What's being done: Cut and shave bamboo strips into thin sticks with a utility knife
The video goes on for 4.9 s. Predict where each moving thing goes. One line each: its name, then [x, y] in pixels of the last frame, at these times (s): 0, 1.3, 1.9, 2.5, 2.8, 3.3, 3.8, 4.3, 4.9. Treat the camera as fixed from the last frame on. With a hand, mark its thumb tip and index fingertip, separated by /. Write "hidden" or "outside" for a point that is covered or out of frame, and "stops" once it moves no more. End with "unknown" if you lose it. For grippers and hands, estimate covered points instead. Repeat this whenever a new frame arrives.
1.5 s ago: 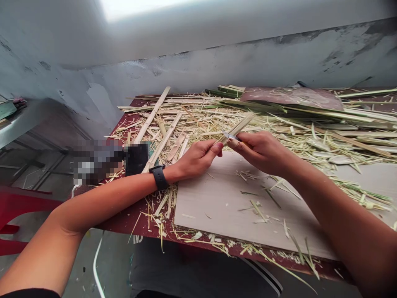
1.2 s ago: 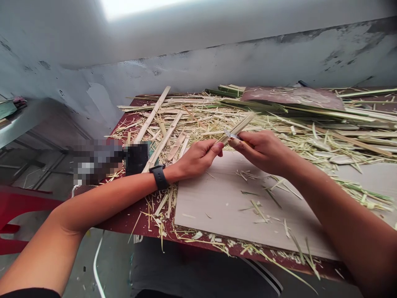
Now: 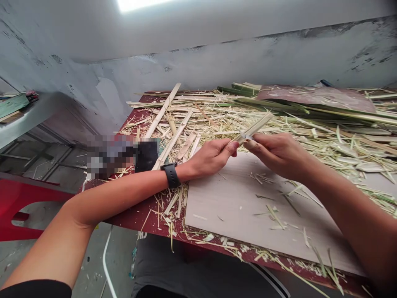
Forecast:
yellow utility knife: [249, 139] [258, 132] [260, 130] [312, 111] [305, 116] [291, 128] [298, 126] [312, 126] [254, 136]
bunch of short pale bamboo strips: [244, 137] [241, 135] [240, 134] [242, 137] [242, 139] [244, 142] [248, 138] [250, 149] [233, 148]
left hand: [243, 140]/[234, 157] [240, 139]/[232, 155] [240, 137]/[230, 154] [238, 142]/[226, 157] [240, 145]/[233, 160] [244, 152]/[225, 159] [239, 146]/[235, 145] [252, 158]/[245, 144] [246, 148]/[231, 159]
right hand: [245, 142]/[257, 154] [249, 135]/[272, 147] [248, 134]/[272, 143] [290, 112]/[311, 129] unknown

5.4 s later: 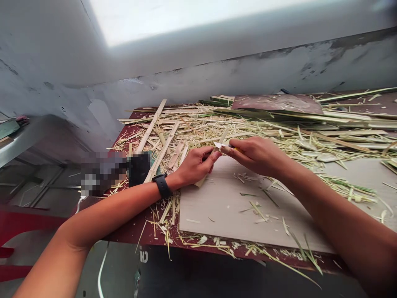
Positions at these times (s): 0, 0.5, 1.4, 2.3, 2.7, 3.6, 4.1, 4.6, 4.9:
yellow utility knife: [226, 148] [249, 139] [250, 142] [246, 145] [245, 145] [280, 124] [279, 123] [267, 127] [271, 125]
bunch of short pale bamboo strips: [212, 157] [217, 159] [213, 162] [209, 165] [210, 167] [234, 148] [233, 148] [229, 148] [230, 147]
left hand: [222, 153]/[211, 164] [228, 160]/[209, 168] [203, 152]/[201, 144] [200, 154]/[202, 151] [205, 161]/[210, 159] [215, 159]/[222, 156] [213, 156]/[221, 153] [222, 158]/[222, 154] [223, 159]/[221, 154]
right hand: [221, 150]/[240, 154] [226, 139]/[237, 144] [226, 145]/[249, 149] [225, 148]/[247, 152] [224, 149]/[245, 152] [255, 116]/[266, 127] [251, 118]/[269, 130] [243, 123]/[265, 136] [245, 121]/[267, 135]

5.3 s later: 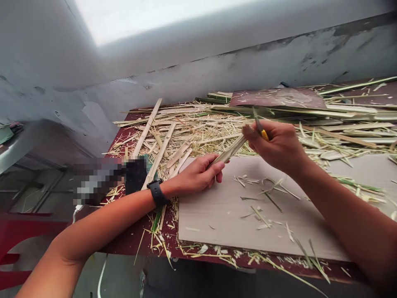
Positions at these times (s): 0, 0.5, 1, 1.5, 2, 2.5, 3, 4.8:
yellow utility knife: [262, 131] [239, 140] [221, 147] [223, 147] [225, 150] [225, 150] [223, 151] [355, 118]
bunch of short pale bamboo strips: [228, 153] [224, 147] [217, 142] [216, 142] [218, 144] [218, 144] [217, 146] [221, 150]
left hand: [226, 161]/[225, 169] [221, 155]/[225, 164] [221, 148]/[215, 160] [218, 150]/[216, 160] [224, 152]/[217, 161] [217, 149]/[216, 163] [217, 148]/[214, 161] [219, 151]/[220, 167]
right hand: [242, 126]/[259, 140] [244, 125]/[244, 139] [219, 151]/[226, 158] [219, 151]/[232, 156] [221, 153]/[236, 157] [222, 154]/[234, 157] [219, 154]/[235, 158] [323, 137]/[356, 146]

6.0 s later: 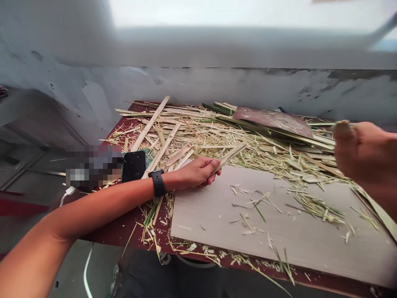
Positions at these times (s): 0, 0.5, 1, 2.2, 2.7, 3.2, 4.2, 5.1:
yellow utility knife: hidden [227, 159] hidden [240, 147] [227, 156] [232, 153] [234, 153] [269, 153]
bunch of short pale bamboo strips: [225, 160] [220, 157] [227, 162] [220, 156] [217, 156] [218, 154] [219, 156] [227, 162]
left hand: [220, 161]/[217, 175] [218, 158]/[215, 171] [220, 161]/[215, 176] [217, 157]/[214, 171] [215, 155]/[214, 169] [215, 155]/[214, 169] [217, 156]/[215, 171] [225, 168]/[223, 178]
right hand: [327, 122]/[329, 142] [226, 164]/[235, 170] unknown

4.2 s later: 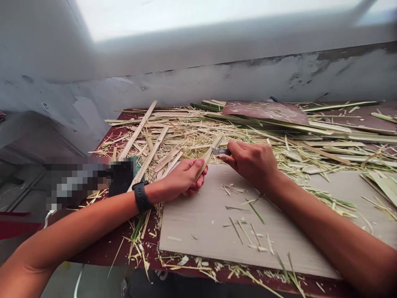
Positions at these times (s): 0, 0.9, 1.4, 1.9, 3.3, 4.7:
yellow utility knife: [225, 152] [259, 148] [252, 159] [257, 159] [253, 159] [251, 157]
bunch of short pale bamboo strips: [207, 156] [216, 162] [219, 165] [220, 165] [218, 167] [218, 161]
left hand: [205, 157]/[205, 173] [214, 170]/[214, 180] [217, 172]/[216, 182] [215, 166]/[214, 180] [216, 169]/[218, 183] [216, 168]/[217, 182]
right hand: [215, 156]/[230, 158] [238, 148]/[241, 144] [229, 159]/[226, 150] [229, 160]/[229, 152] [231, 156]/[229, 155] [231, 156]/[230, 140]

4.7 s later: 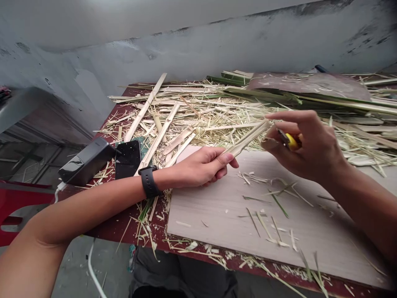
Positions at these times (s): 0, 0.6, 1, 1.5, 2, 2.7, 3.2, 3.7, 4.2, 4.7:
yellow utility knife: [288, 141] [274, 141] [260, 150] [258, 154] stops
right hand: [258, 139]/[262, 118] [260, 143]/[264, 146] [248, 155]/[251, 154] [246, 159]/[253, 159] [246, 161]/[254, 162] stops

